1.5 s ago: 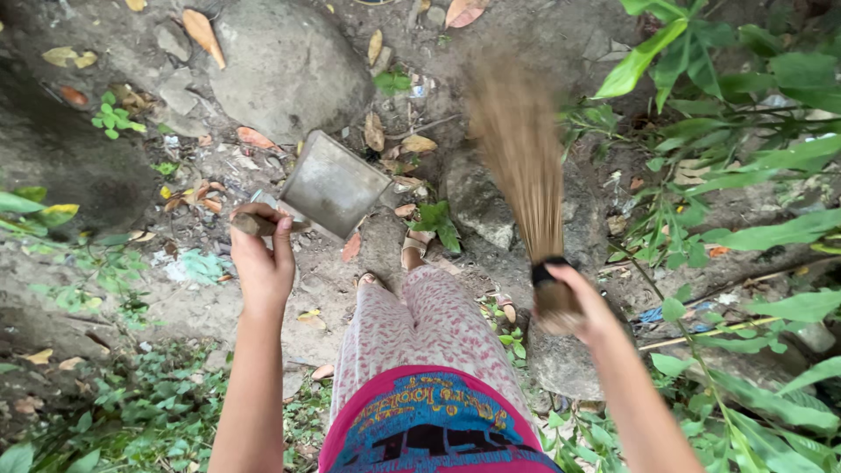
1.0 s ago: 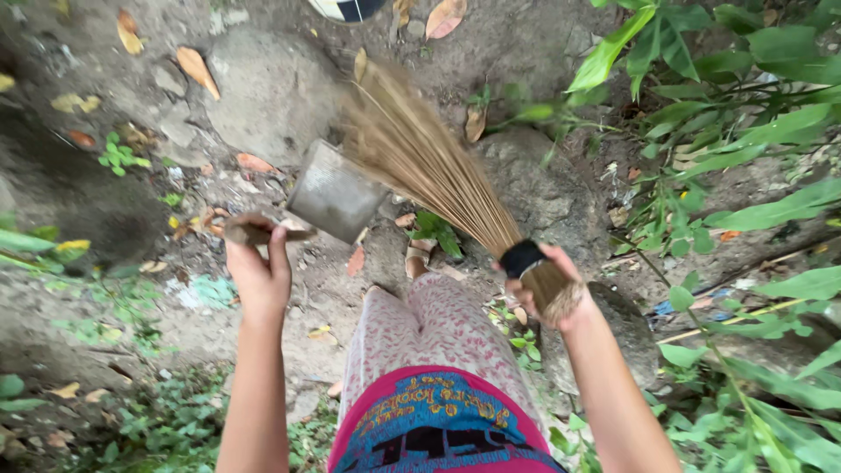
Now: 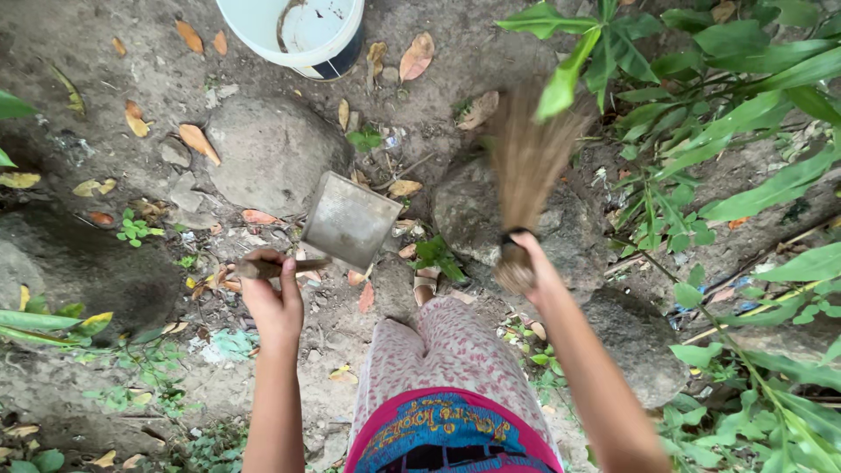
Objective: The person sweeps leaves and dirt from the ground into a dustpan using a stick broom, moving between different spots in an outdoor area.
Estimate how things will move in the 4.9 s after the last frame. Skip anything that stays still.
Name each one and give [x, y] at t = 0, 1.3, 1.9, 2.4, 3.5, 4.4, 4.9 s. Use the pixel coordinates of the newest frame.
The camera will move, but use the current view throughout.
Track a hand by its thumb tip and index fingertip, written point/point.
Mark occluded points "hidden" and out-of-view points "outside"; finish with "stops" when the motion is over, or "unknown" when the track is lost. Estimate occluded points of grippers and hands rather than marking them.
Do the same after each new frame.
stick broom: [526, 184] [514, 162] [484, 193] [450, 204] [490, 97] [511, 195] [547, 134]
metal dustpan with wooden handle: [347, 223] [325, 240] [342, 222] [349, 227] [325, 214] [406, 152] [399, 162]
left hand: [288, 260]/[275, 257] [283, 268]/[268, 266] [321, 244]/[306, 236] [315, 253]/[301, 248] [316, 246]/[297, 240] [436, 77]/[417, 59] [451, 69]/[434, 47]
right hand: [513, 236]/[509, 246] [560, 253]/[557, 239] [565, 275]/[555, 252] [551, 259]/[536, 226] [562, 178]/[574, 134] [615, 255]/[609, 227] [600, 242]/[623, 195]

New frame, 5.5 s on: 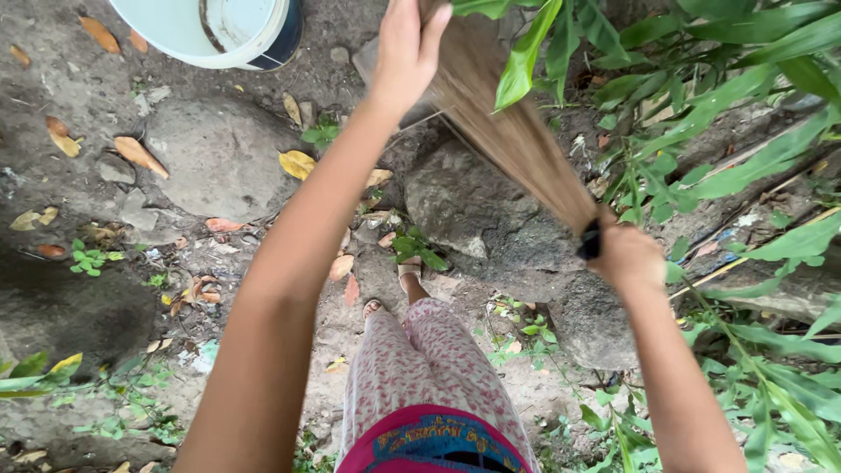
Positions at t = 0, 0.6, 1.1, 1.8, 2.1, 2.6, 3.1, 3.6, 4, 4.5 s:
stick broom: [523, 147] [494, 146] [446, 230] [416, 255] [359, 326] [389, 348] [376, 366] [312, 365] [390, 310] [342, 302]
metal dustpan with wooden handle: [388, 72] [279, 197] [280, 245] [252, 349] [265, 412] outside outside [271, 459] [254, 436] [252, 417]
left hand: [439, 16]/outside [326, 149]/[307, 130] [288, 230]/[266, 219] [230, 380]/[215, 382] [249, 447]/[237, 454] outside outside outside outside [251, 459]/[238, 469]
right hand: [594, 259]/[606, 215] [543, 264]/[560, 226] [560, 324]/[541, 282] [490, 324]/[493, 298] [402, 376]/[408, 367] [413, 387]/[423, 383] [445, 409]/[447, 400] [397, 399]/[400, 380] [419, 357]/[427, 351] [384, 348]/[392, 332]

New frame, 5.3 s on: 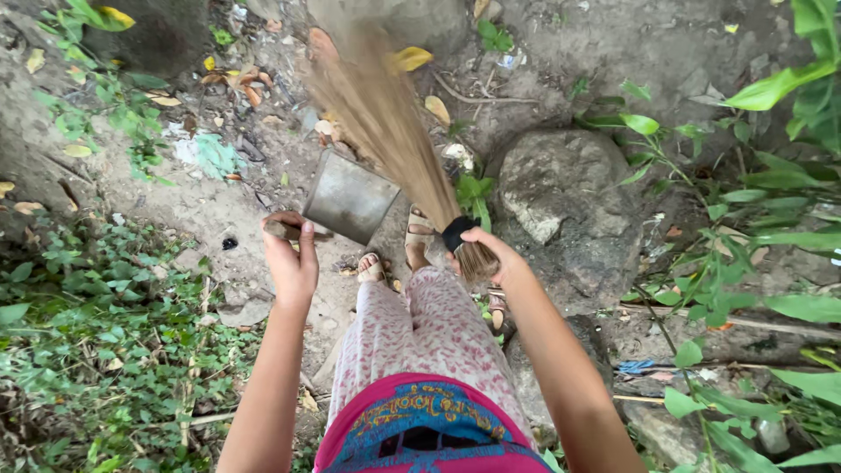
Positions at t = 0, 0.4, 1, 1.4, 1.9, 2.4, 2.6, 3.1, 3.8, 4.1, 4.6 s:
stick broom: [410, 158] [468, 185] [455, 172] [461, 173] [524, 206] [528, 193] [523, 191] [375, 223] [361, 229] [429, 222] [266, 240]
metal dustpan with wooden handle: [347, 200] [348, 198] [356, 197] [351, 212] [345, 207] [359, 199] [350, 205] [306, 229] [261, 264] [288, 274] [249, 308]
left hand: [309, 225]/[296, 223] [309, 228]/[294, 227] [313, 232]/[299, 230] [309, 240]/[295, 240] [322, 233]/[308, 230] [322, 231]/[309, 228] [320, 236]/[306, 233] [279, 263]/[262, 262] [240, 311]/[226, 313] [251, 320]/[238, 322] [330, 291]/[289, 237]
right hand: [466, 236]/[454, 243] [480, 222]/[463, 228] [442, 210]/[435, 214] [467, 229]/[465, 227] [548, 299]/[551, 278] [618, 298]/[617, 245] [599, 316]/[607, 266] [404, 279]/[405, 272] [430, 272]/[427, 278] [429, 261]/[423, 268] [397, 311]/[380, 266]

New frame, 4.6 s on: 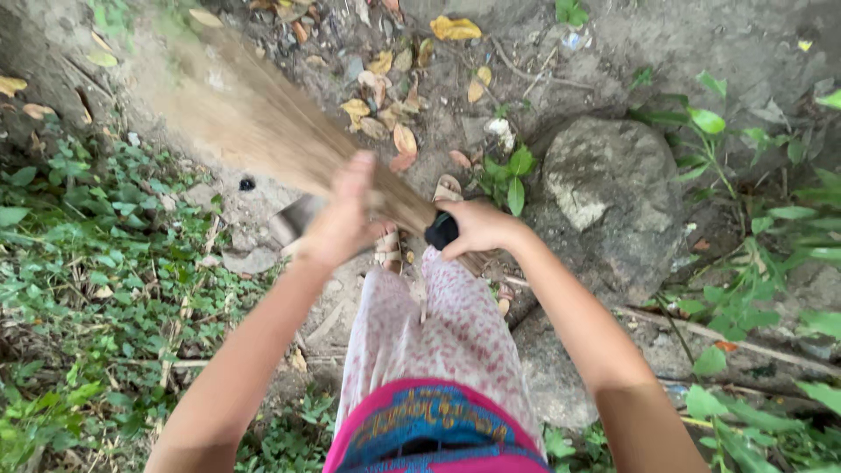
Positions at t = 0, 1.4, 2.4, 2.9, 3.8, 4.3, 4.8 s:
stick broom: [322, 158] [389, 152] [469, 188] [651, 106] [614, 61] [599, 42] [488, 78]
metal dustpan with wooden handle: [302, 221] [355, 182] [322, 166] [445, 144] [408, 38] [404, 66] [331, 107]
small tan oval leaf: [478, 84] [449, 66] hidden hidden hidden hidden hidden
left hand: [385, 222]/[360, 150] [420, 160]/[395, 125] [378, 223]/[399, 181] [396, 157]/[367, 139] [376, 95]/[352, 92] [378, 111]/[349, 102] [319, 183]/[300, 180]
right hand: [447, 257]/[433, 208] [465, 88]/[466, 82] [514, 278]/[495, 271] [648, 202]/[624, 200] [641, 144]/[628, 145] [596, 129]/[584, 135] [490, 151]/[486, 160]

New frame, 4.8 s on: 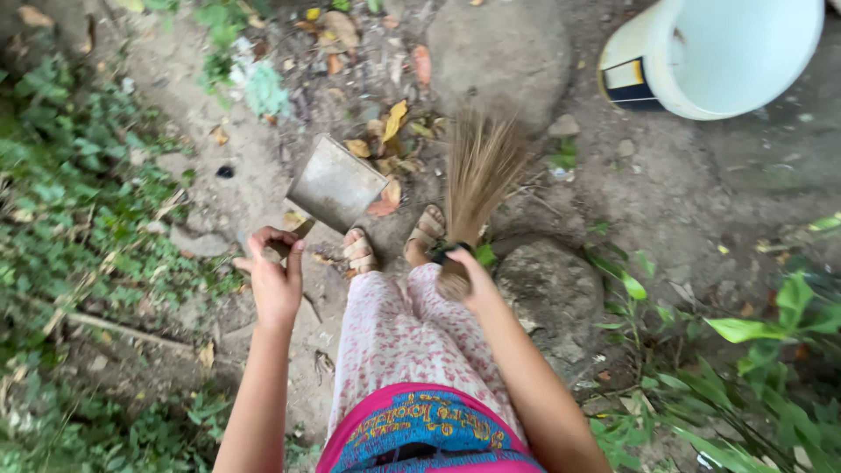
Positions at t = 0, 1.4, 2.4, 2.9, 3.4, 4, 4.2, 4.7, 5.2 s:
stick broom: [470, 197] [360, 219] [412, 212] [418, 214] [496, 138] outside outside outside outside
metal dustpan with wooden handle: [334, 187] [265, 219] [285, 207] [281, 205] [308, 189] outside outside outside outside
left hand: [299, 243]/[284, 238] [242, 284]/[220, 278] [260, 269]/[240, 261] [258, 260]/[236, 251] [292, 169]/[269, 150] outside outside outside outside
right hand: [451, 255]/[446, 259] [393, 282]/[399, 278] [410, 270]/[415, 276] [421, 269]/[424, 274] [502, 257]/[499, 244] [613, 23]/[608, 29] [547, 71]/[546, 75] [629, 47]/[622, 47] [666, 66]/[646, 66]

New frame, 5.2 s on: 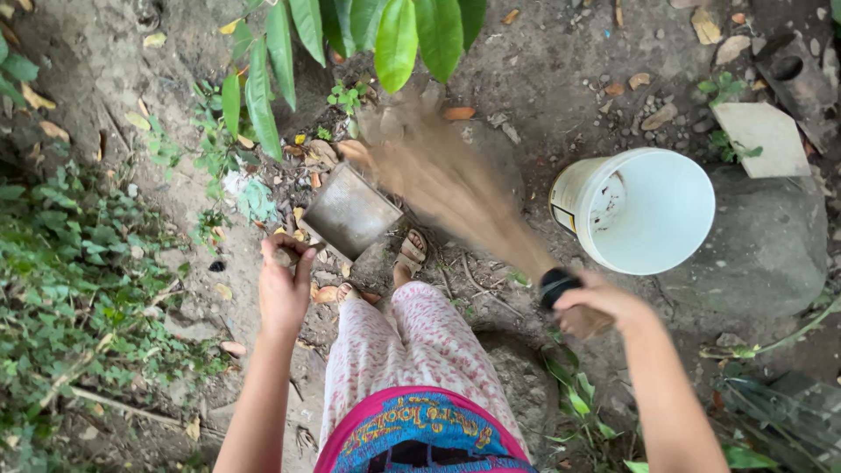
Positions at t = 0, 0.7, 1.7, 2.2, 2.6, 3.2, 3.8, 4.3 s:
stick broom: [486, 217] [524, 198] [572, 71] [428, 122] [503, 84] [420, 126] [389, 109] [410, 148]
metal dustpan with wooden handle: [348, 213] [350, 192] [349, 171] [320, 161] [276, 189] [233, 225] [238, 237] [252, 240]
left hand: [312, 251]/[291, 243] [323, 235]/[303, 228] [326, 218]/[307, 211] [310, 220]/[288, 216] [291, 232]/[269, 228] [252, 268]/[228, 266] [250, 281]/[226, 279] [265, 276]/[242, 277]
right hand: [556, 303]/[550, 281] [591, 275]/[582, 261] [609, 139]/[604, 135] [464, 178]/[465, 167] [546, 122]/[541, 112] [487, 166]/[487, 148] [478, 141]/[472, 93] [517, 163]/[506, 125]

